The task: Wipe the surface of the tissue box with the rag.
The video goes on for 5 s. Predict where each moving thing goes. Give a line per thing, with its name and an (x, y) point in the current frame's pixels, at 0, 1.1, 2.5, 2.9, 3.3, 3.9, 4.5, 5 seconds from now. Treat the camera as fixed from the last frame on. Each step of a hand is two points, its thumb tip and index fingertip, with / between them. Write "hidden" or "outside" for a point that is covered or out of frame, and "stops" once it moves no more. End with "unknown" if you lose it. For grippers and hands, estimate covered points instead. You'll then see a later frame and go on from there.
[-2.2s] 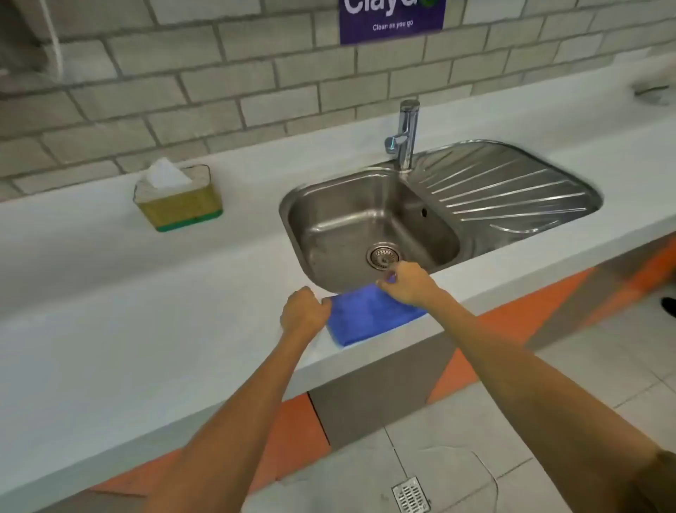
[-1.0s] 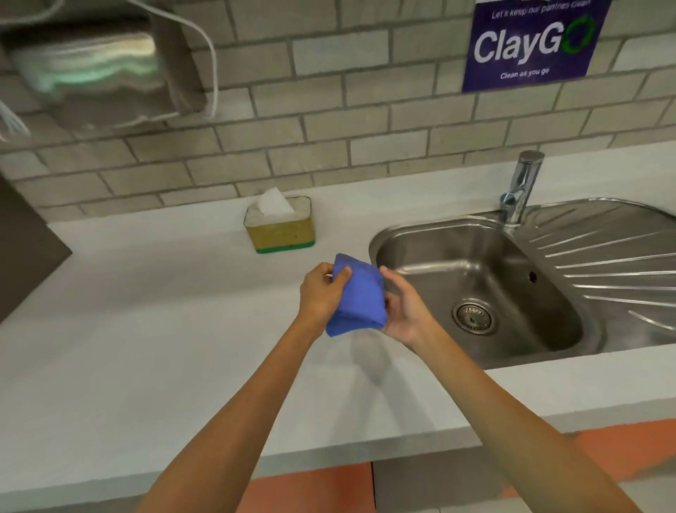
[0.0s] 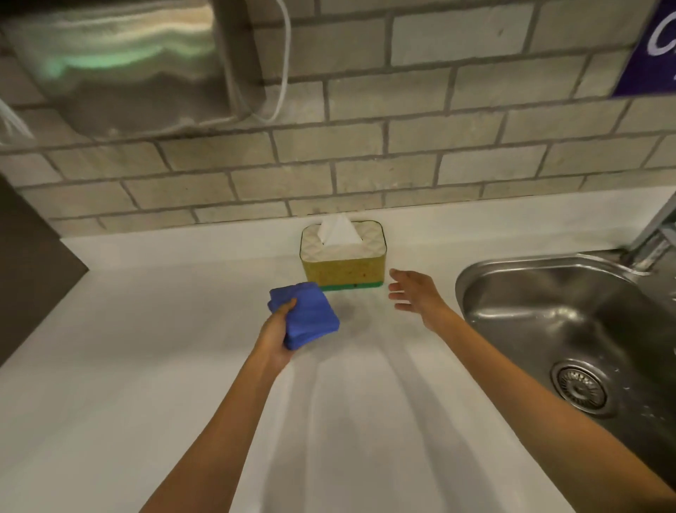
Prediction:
blue rag: (305, 314) (292, 291) (303, 314) (323, 315) (310, 312) (331, 353) (344, 334) (331, 329)
yellow and green tissue box: (343, 255) (353, 293) (362, 337) (369, 335) (366, 336) (358, 327) stops
left hand: (307, 318)/(292, 308) (304, 286)/(300, 287) (314, 326)/(304, 312) (350, 316)/(312, 296) (322, 317)/(295, 289) (359, 367)/(356, 327) (370, 349)/(366, 319) (350, 339)/(345, 311)
right hand: (389, 270)/(387, 276) (394, 294)/(396, 285) (398, 304)/(382, 307) (393, 304)/(384, 307) (392, 307)/(385, 307) (390, 303)/(385, 308) stops

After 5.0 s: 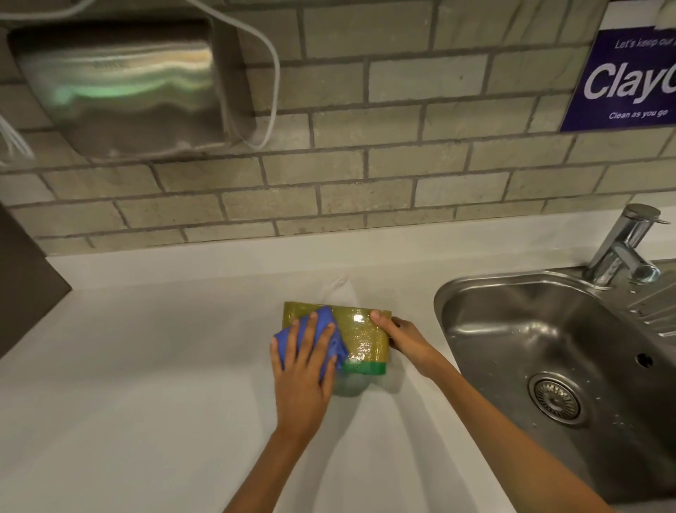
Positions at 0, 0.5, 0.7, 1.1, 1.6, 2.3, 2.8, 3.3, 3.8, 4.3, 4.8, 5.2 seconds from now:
blue rag: (314, 337) (304, 329) (325, 318) (305, 321) (290, 310) (290, 329) (262, 352) (263, 372) (288, 362) (267, 330) (277, 316) (299, 304)
yellow and green tissue box: (340, 336) (338, 335) (334, 329) (335, 329) (337, 325) (330, 316) (316, 330) (315, 332) (322, 328) (333, 336) (338, 329) (343, 320)
left hand: (332, 345)/(327, 321) (322, 326)/(310, 309) (350, 312)/(338, 301) (316, 320)/(295, 309) (293, 310)/(273, 297) (323, 314)/(292, 319) (273, 341)/(260, 346) (268, 355)/(258, 353) (310, 348)/(281, 340) (273, 319)/(272, 324) (290, 299)/(283, 307) (315, 303)/(286, 283)
right hand: (367, 313)/(366, 322) (363, 311)/(366, 319) (362, 306)/(364, 317) (357, 309)/(363, 316) (342, 313)/(363, 304) (342, 323)/(361, 301) (292, 398)/(333, 346) (379, 320)/(377, 312) (366, 300)/(360, 298) (371, 312)/(377, 309) (369, 300)/(379, 316) (367, 291)/(354, 310)

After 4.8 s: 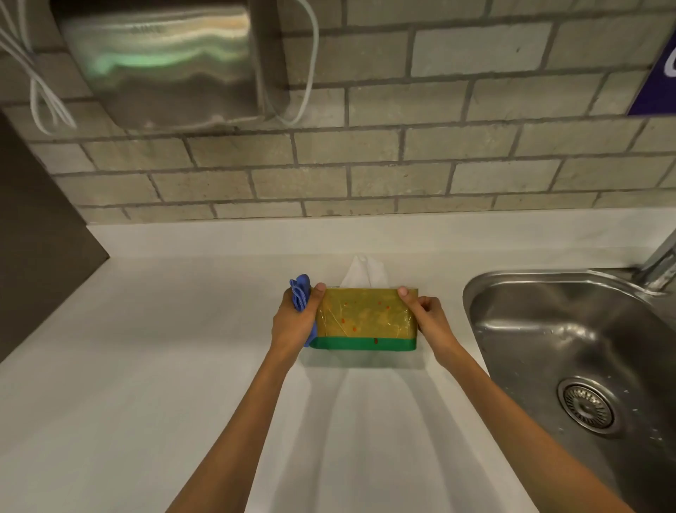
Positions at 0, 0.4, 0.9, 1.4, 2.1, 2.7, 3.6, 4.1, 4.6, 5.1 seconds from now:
blue rag: (302, 298) (325, 287) (324, 288) (325, 281) (357, 302) (349, 290) (328, 283) (345, 302) (318, 340) (325, 355)
yellow and green tissue box: (363, 316) (369, 308) (367, 305) (365, 302) (365, 301) (361, 300) (361, 299) (357, 292) (351, 307) (354, 306)
left hand: (316, 282)/(308, 290) (342, 288)/(313, 265) (340, 301)/(331, 282) (343, 292)/(339, 274) (382, 319)/(376, 296) (372, 291)/(356, 278) (343, 286)/(318, 269) (354, 308)/(334, 283) (337, 319)/(313, 334) (308, 332)/(320, 341)
right hand: (397, 289)/(406, 306) (396, 279)/(380, 298) (394, 277)/(383, 297) (394, 276)/(382, 298) (397, 274)/(386, 299) (393, 276)/(382, 298) (384, 283)/(385, 298) (399, 281)/(405, 292) (361, 327)/(384, 317) (364, 344)/(375, 334)

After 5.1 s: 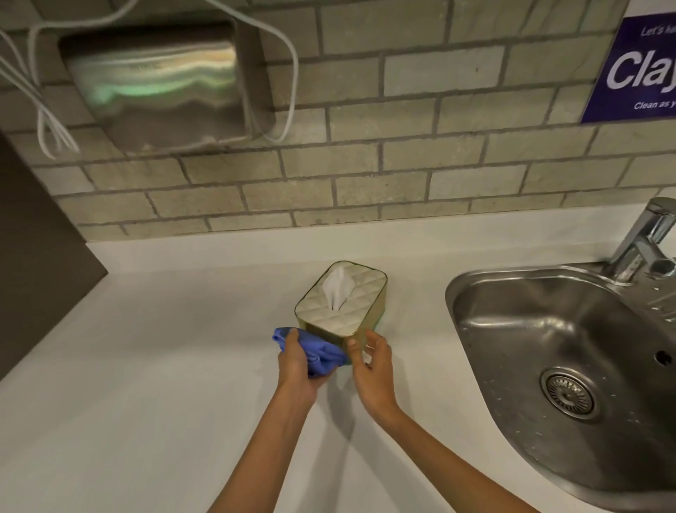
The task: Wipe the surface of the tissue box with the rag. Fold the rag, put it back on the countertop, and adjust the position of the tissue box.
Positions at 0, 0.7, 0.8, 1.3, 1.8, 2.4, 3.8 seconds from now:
blue rag: (315, 351) (404, 400) (418, 404) (581, 497) outside outside hidden
yellow and green tissue box: (342, 306) (342, 312) (342, 312) (342, 312) (342, 312) (342, 312) (342, 279)
left hand: (298, 330)/(311, 340) (366, 368)/(382, 369) (365, 372)/(389, 377) (526, 480)/(514, 458) outside/(550, 497) (547, 438)/(507, 426) (303, 270)/(312, 274)
right hand: (351, 339)/(362, 330) (413, 387)/(398, 381) (446, 381)/(431, 376) (637, 477)/(615, 462) outside (642, 456)/(637, 435) (374, 270)/(382, 266)

